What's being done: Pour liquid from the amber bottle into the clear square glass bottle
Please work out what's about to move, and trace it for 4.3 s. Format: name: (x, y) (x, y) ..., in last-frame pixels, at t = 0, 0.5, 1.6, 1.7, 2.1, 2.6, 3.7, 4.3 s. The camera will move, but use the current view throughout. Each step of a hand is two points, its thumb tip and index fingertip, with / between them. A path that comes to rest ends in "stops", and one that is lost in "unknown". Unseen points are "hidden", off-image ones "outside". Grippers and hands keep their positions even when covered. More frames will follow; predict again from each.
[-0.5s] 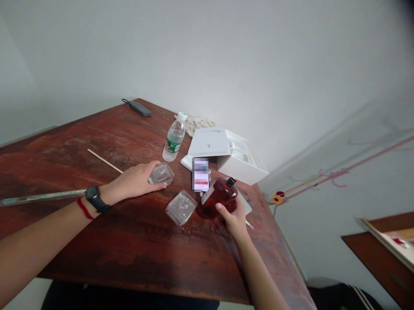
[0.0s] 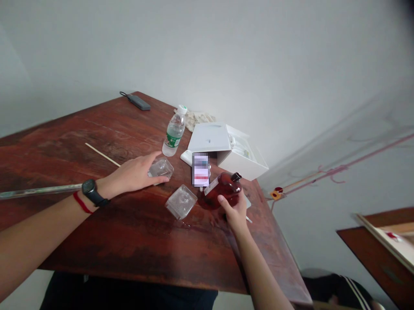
amber bottle: (223, 190) (227, 189) (158, 190) (160, 190) (158, 185) (166, 186) stops
left hand: (169, 178)/(162, 153) (155, 157)/(164, 144) (141, 185)/(175, 171) (157, 191)/(178, 175) (169, 189)/(177, 179) (171, 181)/(177, 175) (172, 179)/(177, 172) (172, 178)/(175, 172)
right hand: (217, 195)/(228, 181) (223, 195)/(237, 182) (147, 210)/(165, 172) (149, 208)/(168, 169) (186, 201)/(193, 175) (193, 190)/(194, 179) (173, 223)/(186, 195) (180, 211)/(187, 188)

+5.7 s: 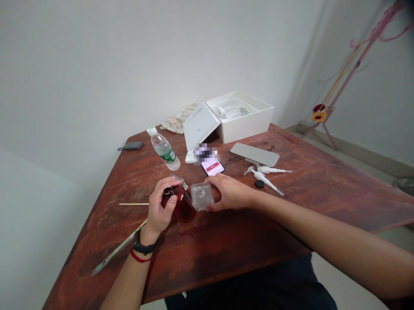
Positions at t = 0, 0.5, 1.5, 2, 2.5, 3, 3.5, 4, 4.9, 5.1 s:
amber bottle: (180, 202) (181, 204) (175, 204) (174, 204) (174, 206) (173, 205) (169, 213) (171, 209) (181, 203) (179, 204)
clear square glass bottle: (202, 196) (203, 197) (200, 187) (199, 189) (199, 192) (200, 191) (200, 193) (200, 194) (203, 186) (203, 187)
left hand: (176, 196)/(180, 186) (176, 195)/(181, 186) (180, 198)/(181, 189) (182, 200)/(182, 190) (180, 200)/(182, 191) (180, 199)/(182, 190) (156, 206)/(179, 193) (163, 192)/(177, 195) (199, 218)/(184, 189) (198, 217)/(184, 187)
right hand: (207, 213)/(203, 188) (210, 216)/(203, 189) (204, 202)/(205, 175) (204, 204)/(204, 177) (203, 206)/(203, 178) (205, 204)/(202, 177) (206, 203)/(202, 176) (205, 207)/(201, 177) (209, 196)/(205, 170) (210, 197)/(206, 171)

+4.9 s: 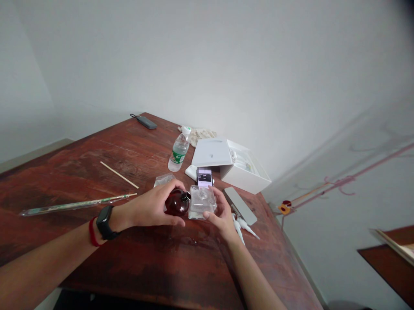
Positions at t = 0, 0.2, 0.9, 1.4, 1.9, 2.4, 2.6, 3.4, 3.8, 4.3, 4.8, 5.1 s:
amber bottle: (176, 203) (176, 203) (176, 204) (177, 206) (178, 208) (178, 214) (179, 215) (179, 212) (179, 213) (179, 214) stops
clear square glass bottle: (202, 202) (203, 203) (203, 206) (205, 206) (208, 208) (212, 211) (214, 211) (213, 206) (214, 207) (214, 209) stops
left hand: (186, 227)/(185, 193) (187, 226)/(187, 192) (186, 221)/(190, 195) (187, 222)/(190, 197) (187, 225)/(191, 201) (189, 232)/(193, 206) (191, 234)/(194, 207) (190, 228)/(194, 201) (190, 231)/(195, 203) (190, 233)/(195, 204) stops
right hand: (203, 214)/(207, 190) (204, 216)/(209, 192) (205, 219)/(208, 192) (204, 219)/(207, 192) (205, 221)/(208, 192) (209, 225)/(209, 193) (212, 225)/(210, 193) (213, 217)/(207, 190) (212, 218)/(207, 190) (213, 221)/(207, 190) stops

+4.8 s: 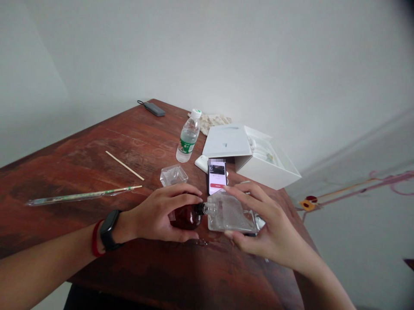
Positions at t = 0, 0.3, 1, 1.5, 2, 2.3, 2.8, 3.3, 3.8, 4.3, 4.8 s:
right hand: (228, 226)/(221, 190) (229, 225)/(221, 191) (230, 226)/(221, 192) (230, 227)/(221, 192) (232, 227)/(222, 193) (231, 227)/(222, 194) (232, 226)/(222, 193) (233, 226)/(223, 193) (234, 226)/(223, 193) (235, 227)/(223, 193) (236, 229)/(223, 193)

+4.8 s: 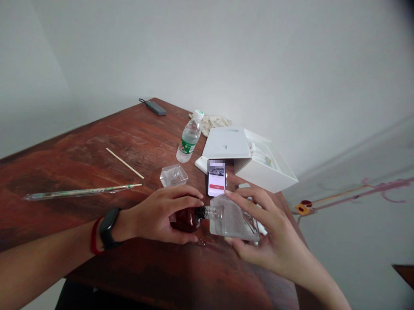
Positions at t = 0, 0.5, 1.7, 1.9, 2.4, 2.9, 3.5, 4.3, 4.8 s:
right hand: (234, 231)/(223, 195) (236, 230)/(223, 195) (234, 232)/(223, 195) (235, 232)/(223, 195) (235, 231)/(223, 195) (234, 230)/(222, 194) (235, 230)/(221, 194) (232, 225)/(218, 189) (232, 224)/(218, 187)

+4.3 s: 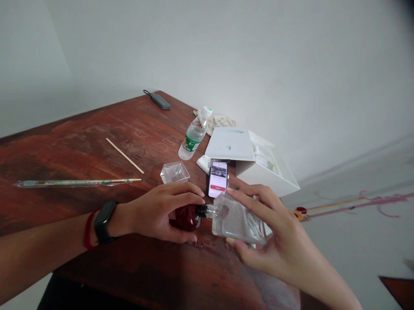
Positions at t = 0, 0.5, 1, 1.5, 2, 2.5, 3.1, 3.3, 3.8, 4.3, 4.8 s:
clear square glass bottle: (237, 219) (238, 216) (237, 213) (237, 212) stops
right hand: (234, 231)/(224, 192) (235, 229)/(224, 190) (235, 226)/(222, 187) (234, 225)/(221, 187) (234, 224)/(221, 187) (235, 222)/(220, 187) (235, 224)/(219, 186) (234, 223)/(219, 184) (235, 222)/(219, 184) stops

